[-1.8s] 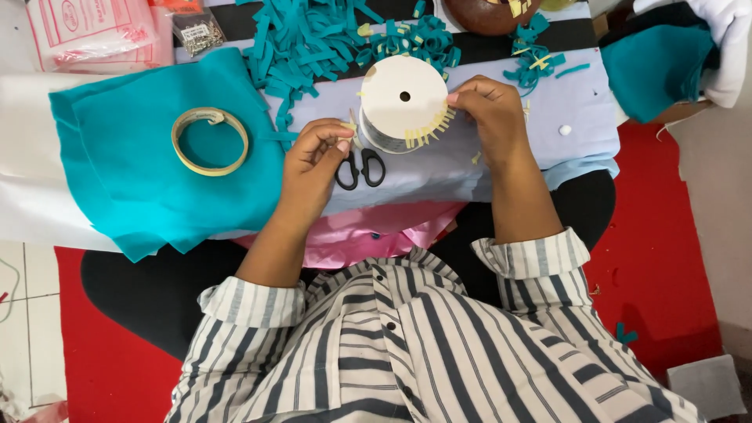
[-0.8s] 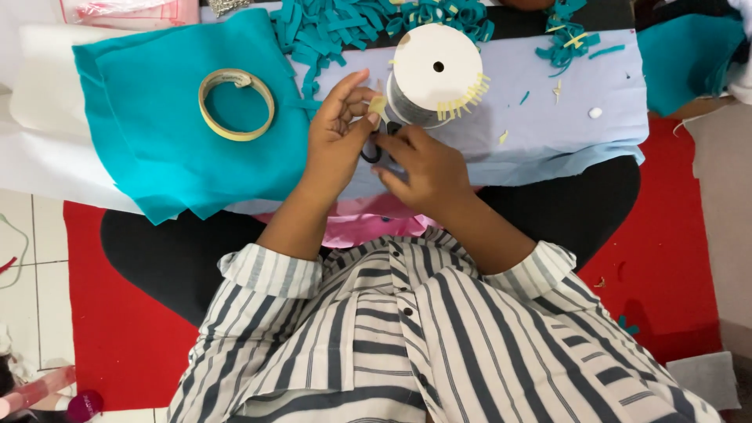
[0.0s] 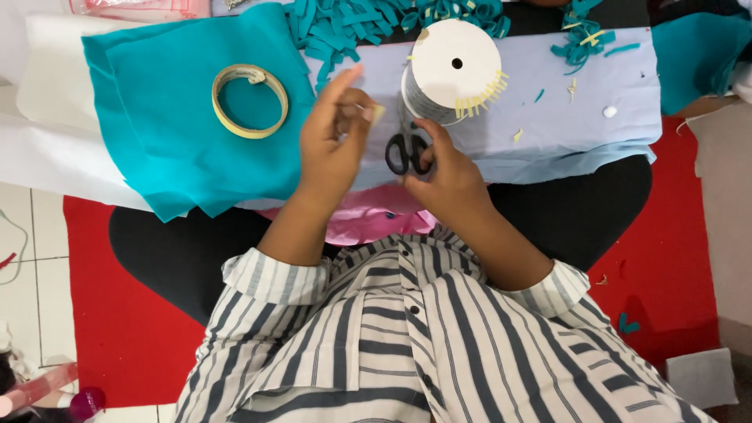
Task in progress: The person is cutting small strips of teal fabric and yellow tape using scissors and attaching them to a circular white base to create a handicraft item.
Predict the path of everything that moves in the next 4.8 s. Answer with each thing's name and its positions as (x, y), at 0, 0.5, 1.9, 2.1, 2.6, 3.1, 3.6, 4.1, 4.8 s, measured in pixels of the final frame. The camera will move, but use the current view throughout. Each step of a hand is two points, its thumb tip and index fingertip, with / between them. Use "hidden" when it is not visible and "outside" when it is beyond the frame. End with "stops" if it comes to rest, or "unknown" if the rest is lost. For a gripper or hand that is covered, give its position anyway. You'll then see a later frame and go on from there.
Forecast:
black-handled scissors: (408, 143) (410, 157) (479, 130) (477, 128) (488, 123) (496, 119) (493, 123) (460, 147) (425, 165)
piece of yellow tape: (375, 113) (368, 104) (423, 137) (422, 139) (431, 138) (436, 139) (436, 141) (410, 123) (391, 114)
left hand: (370, 118)/(356, 69) (364, 114)/(346, 59) (412, 144)/(406, 101) (420, 150)/(420, 124) (422, 154)/(425, 132) (420, 155)/(420, 142) (424, 158)/(415, 151) (401, 134)/(395, 112) (385, 132)/(366, 103)
right hand: (408, 183)/(418, 123) (415, 187)/(415, 145) (435, 141)/(483, 111) (439, 129)/(487, 104) (442, 140)/(492, 103) (447, 139)/(497, 101) (445, 142)/(494, 102) (434, 153)/(456, 113) (414, 184)/(415, 162)

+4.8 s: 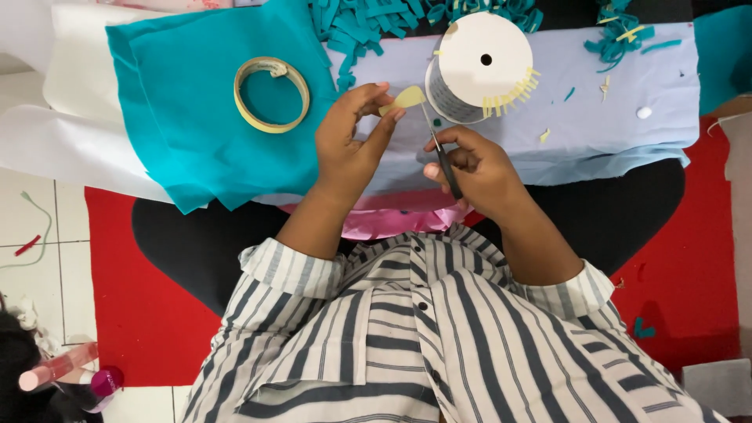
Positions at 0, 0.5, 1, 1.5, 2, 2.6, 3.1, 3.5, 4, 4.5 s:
black-handled scissors: (441, 153) (441, 148) (441, 147) (443, 142) (433, 152) (442, 167) (450, 180) (544, 150) (524, 144) (502, 143)
piece of yellow tape: (407, 99) (414, 105) (414, 105) (410, 104) (393, 83) (411, 97) (418, 98) (416, 101) (425, 111) (432, 116)
thin yellow tape strip: hidden hidden hidden hidden (408, 132) (419, 155) (432, 130) (443, 109) (468, 108) (461, 106)
left hand: (400, 118)/(381, 87) (409, 125)/(386, 84) (410, 124)/(387, 82) (405, 120)/(382, 81) (397, 130)/(369, 60) (405, 150)/(401, 69) (417, 137)/(414, 78) (395, 139)/(379, 94) (420, 151)/(383, 101) (426, 149)/(391, 104)
right hand: (428, 173)/(430, 149) (427, 169)/(431, 145) (427, 167)/(432, 144) (428, 162)/(435, 136) (430, 189)/(433, 147) (457, 193)/(440, 155) (470, 211)/(442, 170) (514, 184)/(528, 126) (479, 161)/(511, 107) (463, 151)/(487, 101)

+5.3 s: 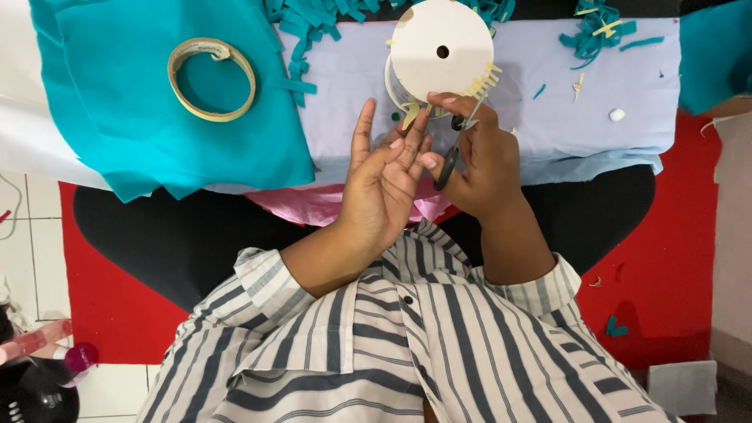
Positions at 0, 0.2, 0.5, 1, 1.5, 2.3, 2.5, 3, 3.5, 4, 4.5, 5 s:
black-handled scissors: (457, 141) (455, 141) (464, 173) (412, 152) (417, 147) (419, 147) (419, 147) (418, 146) (418, 146) (420, 143) (412, 145) (414, 142)
piece of yellow tape: (410, 115) (409, 119) (377, 108) (380, 109) (391, 110) (390, 111) (391, 111) (391, 110) (391, 110) (385, 111) (387, 110) (390, 116)
left hand: (401, 147)/(369, 98) (396, 148)/(370, 101) (364, 120)/(326, 73) (368, 113)/(329, 66) (380, 118)/(340, 70) (378, 120)/(341, 73) (380, 123)/(344, 73) (379, 122)/(343, 76) (380, 122)/(344, 76) (375, 120)/(341, 76) (374, 119)/(338, 74) (382, 122)/(346, 76)
right hand: (420, 150)/(448, 101) (421, 146)/(449, 100) (430, 186)/(441, 136) (400, 185)/(403, 143) (407, 176)/(402, 146) (409, 175)/(404, 145) (407, 175)/(404, 144) (407, 177)/(404, 146) (407, 176)/(404, 143) (406, 174)/(408, 142) (398, 185)/(403, 136) (402, 178)/(404, 135)

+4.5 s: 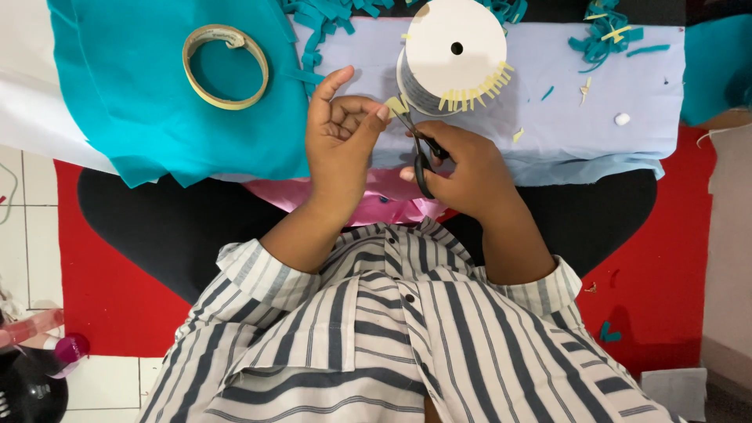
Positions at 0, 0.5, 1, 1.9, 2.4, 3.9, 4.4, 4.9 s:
black-handled scissors: (419, 142) (422, 139) (422, 138) (414, 150) (416, 164) (448, 148) (438, 148) (416, 160)
piece of yellow tape: (396, 107) (399, 113) (399, 110) (371, 82) (369, 70) (390, 80) (371, 82) (377, 50)
thin yellow tape strip: hidden hidden hidden (385, 122) (391, 94) (424, 93) stops
left hand: (383, 115)/(349, 70) (391, 119)/(356, 71) (391, 119)/(355, 69) (376, 119)/(346, 44) (381, 101)/(344, 39) (414, 169)/(370, 86) (403, 150)/(350, 82) (363, 126)/(376, 42)
right hand: (405, 182)/(411, 133) (409, 176)/(411, 132) (407, 173)/(413, 130) (408, 173)/(406, 123) (410, 195)/(405, 148) (431, 154)/(432, 154) (420, 163)/(424, 140) (407, 192)/(407, 142)

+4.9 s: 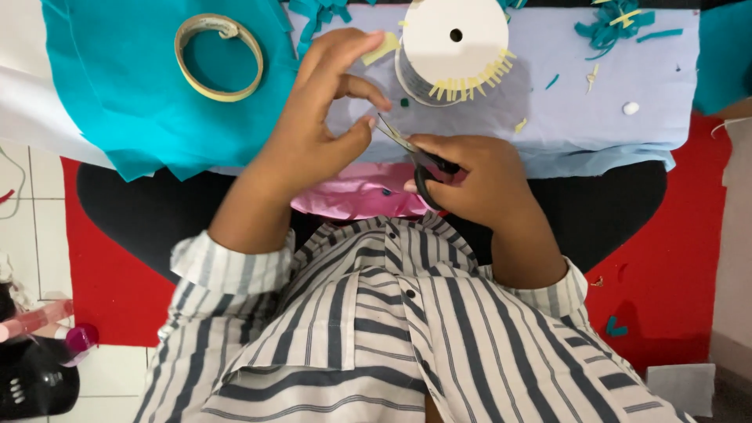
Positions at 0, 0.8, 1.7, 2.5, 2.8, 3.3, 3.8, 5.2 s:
black-handled scissors: (421, 159) (445, 161) (485, 143) (480, 142) (478, 144) (478, 145) (478, 144) (432, 134)
piece of yellow tape: (381, 48) hidden (456, 15) (382, 19) (379, 16) (379, 16) (389, 5) (420, 83)
left hand: (367, 125)/(379, 40) (387, 126)/(467, 46) (433, 93)/(459, 28) (402, 45)/outside (408, 46)/outside (410, 48)/outside (414, 50)/outside (413, 85)/(396, 32)
right hand: (412, 191)/(412, 140) (441, 193)/(437, 143) (470, 169)/(470, 130) (465, 168)/(463, 133) (463, 169)/(461, 133) (462, 169)/(460, 133) (461, 170)/(462, 135) (414, 162)/(429, 127)

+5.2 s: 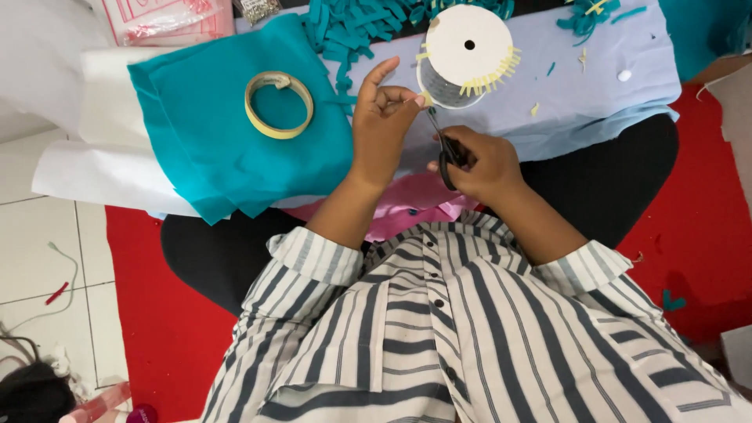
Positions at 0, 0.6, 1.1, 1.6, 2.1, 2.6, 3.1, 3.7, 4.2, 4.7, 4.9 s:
black-handled scissors: (444, 143) (445, 144) (447, 145) (447, 144) (453, 139) (455, 151) (452, 154) (424, 199) (420, 205) stops
piece of yellow tape: (425, 100) (428, 109) (430, 109) (431, 107) (419, 97) (422, 80) (425, 88) outside (399, 20) (395, 26) (392, 27)
thin yellow tape strip: hidden hidden hidden hidden (437, 106) (433, 132) (429, 130) (426, 31) (428, 56) stops
left hand: (419, 103)/(396, 60) (423, 113)/(401, 76) (423, 111)/(395, 75) (424, 111)/(395, 73) (411, 105)/(387, 64) (421, 121)/(396, 40) (424, 124)/(412, 47) (417, 28)/outside (424, 53)/outside (420, 56)/outside (418, 57)/outside
right hand: (432, 172)/(440, 138) (433, 163)/(437, 139) (433, 165)/(438, 141) (435, 164)/(438, 141) (440, 162)/(444, 130) (460, 169)/(453, 136) (460, 174)/(451, 141) (423, 219)/(412, 199) (426, 220)/(418, 210) stops

